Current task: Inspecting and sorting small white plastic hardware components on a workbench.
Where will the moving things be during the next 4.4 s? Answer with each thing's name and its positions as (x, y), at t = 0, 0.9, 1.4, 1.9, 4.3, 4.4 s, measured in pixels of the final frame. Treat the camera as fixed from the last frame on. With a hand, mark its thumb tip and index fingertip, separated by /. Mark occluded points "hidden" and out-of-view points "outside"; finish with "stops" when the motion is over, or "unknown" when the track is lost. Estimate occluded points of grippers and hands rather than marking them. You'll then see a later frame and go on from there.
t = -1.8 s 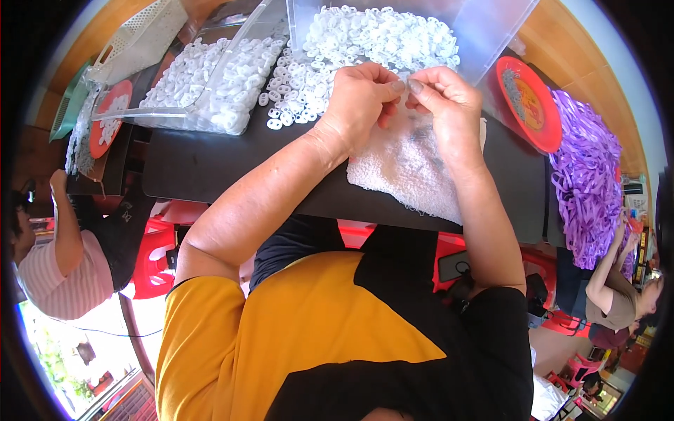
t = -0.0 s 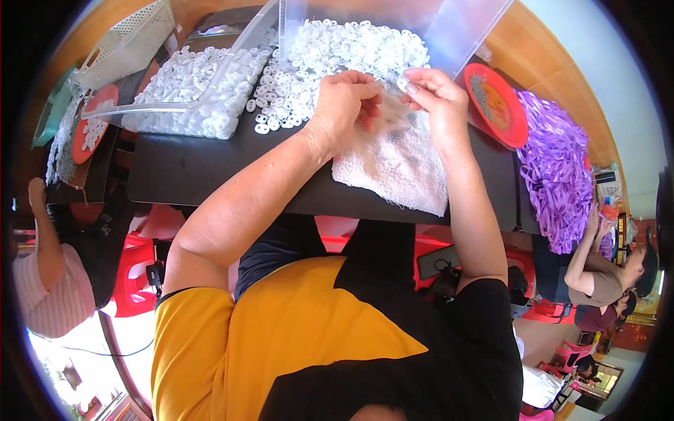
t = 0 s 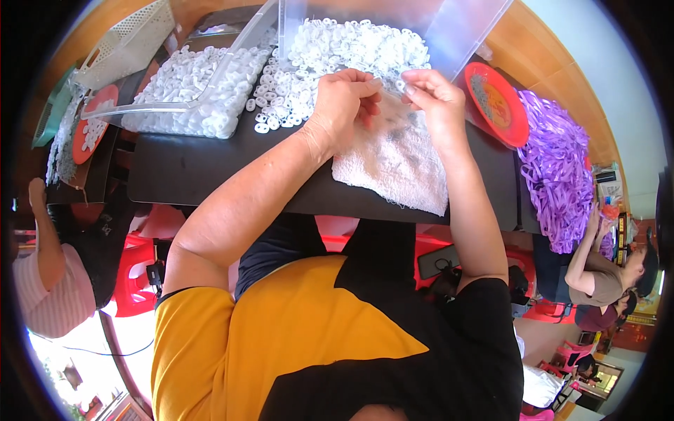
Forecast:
small white oval plastic piece: (401, 84) (365, 110) (369, 99) (372, 87) (399, 80) (399, 80)
left hand: (377, 83)/(378, 88) (361, 64)/(368, 67) (356, 55)/(359, 60) (364, 66)/(368, 71) (382, 87)/(380, 91) (382, 87)/(380, 91)
right hand: (407, 88)/(402, 78) (371, 111)/(364, 99) (351, 101)/(348, 96) (378, 89)/(373, 86) (402, 86)/(402, 73) (402, 86)/(401, 73)

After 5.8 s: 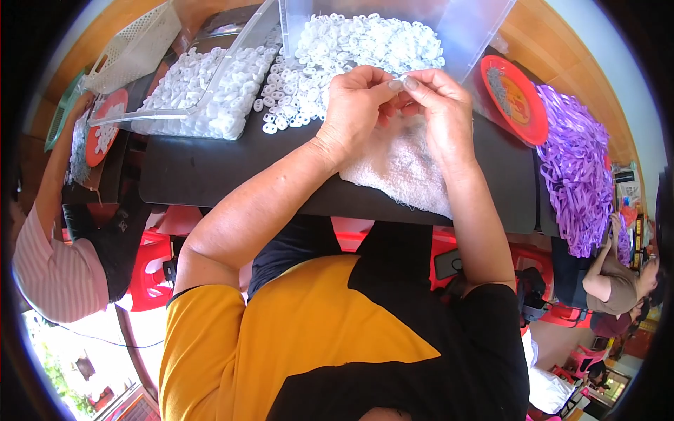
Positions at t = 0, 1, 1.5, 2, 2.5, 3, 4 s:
small white oval plastic piece: (403, 81) (411, 97) (409, 97) (413, 98) (411, 81) (412, 80) hidden
left hand: (398, 84)/(395, 87) (419, 111)/(416, 89) (418, 116)/(410, 90) (418, 121)/(411, 90) (408, 92)/(402, 88) (407, 86)/(404, 92) (401, 90)/(398, 95)
right hand: (409, 79)/(404, 79) (419, 89)/(416, 103) (417, 90)/(413, 103) (428, 82)/(418, 99) (424, 84)/(419, 89) (422, 77)/(415, 83) (425, 77)/(421, 82)

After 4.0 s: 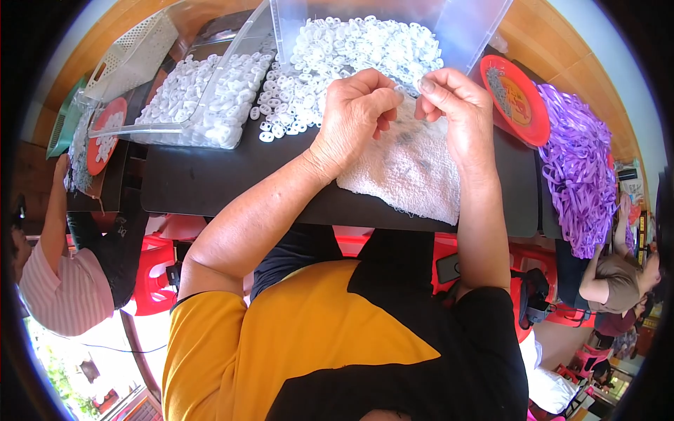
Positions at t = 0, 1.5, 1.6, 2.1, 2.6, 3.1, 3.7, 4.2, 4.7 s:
small white oval plastic piece: hidden (405, 90) (405, 90) (409, 87) (415, 90) (419, 104) (415, 105) (414, 105) (409, 107)
left hand: (398, 96)/(396, 101) (401, 98)/(398, 104) (400, 97)/(398, 103) (403, 93)/(398, 99) (411, 103)/(402, 94) (421, 123)/(417, 94) (425, 125)/(414, 96) (423, 124)/(409, 99) (422, 128)/(407, 99)
right hand: (423, 81)/(419, 86) (412, 88)/(411, 97) (412, 87)/(411, 97) (425, 77)/(414, 87) (427, 83)/(420, 91) (427, 92)/(424, 109) (425, 92)/(417, 107) (422, 94)/(416, 112) (419, 98)/(414, 113)

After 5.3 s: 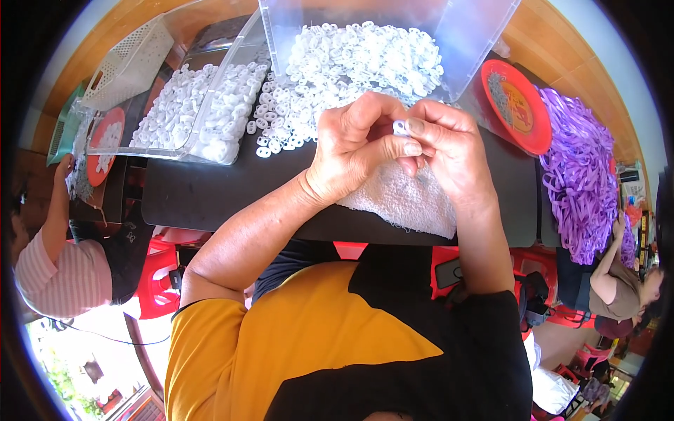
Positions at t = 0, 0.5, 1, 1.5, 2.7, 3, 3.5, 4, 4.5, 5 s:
left hand: (416, 144)/(403, 123) (413, 131)/(402, 110) (390, 95)/(384, 89) (378, 131)/(380, 128) (389, 117)/(389, 118) (385, 114)/(387, 109) (388, 126)/(387, 117) (391, 107)/(395, 112) (361, 83)/(360, 94) (331, 151)/(335, 139)
right hand: (415, 117)/(408, 135) (416, 104)/(405, 116) outside (417, 136)/(415, 132) (412, 107)/(407, 100) (411, 109)/(406, 102) (416, 104)/(412, 99) (407, 114)/(402, 107) (383, 129)/(383, 123) (389, 128)/(387, 124)

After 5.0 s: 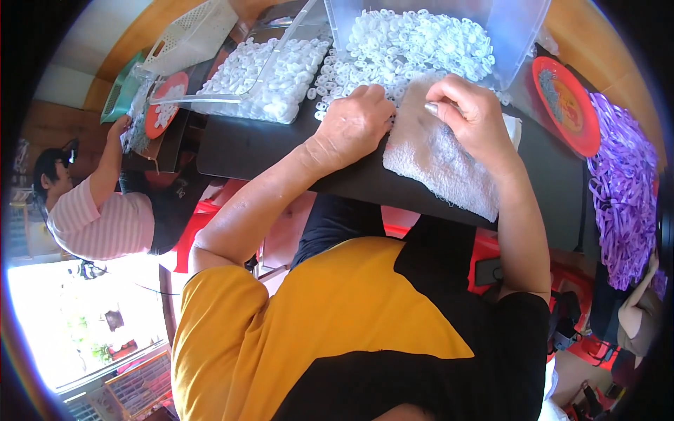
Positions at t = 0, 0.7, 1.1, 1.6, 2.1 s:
left hand: (384, 123)/(388, 111) (384, 106)/(379, 103) (425, 79)/(425, 94) (421, 71)/(425, 83) (438, 88)/(436, 93)
right hand: (438, 103)/(437, 99) (441, 95)/(440, 90) (441, 86)/(441, 84) (447, 82)/(446, 81) (446, 85)/(444, 83)

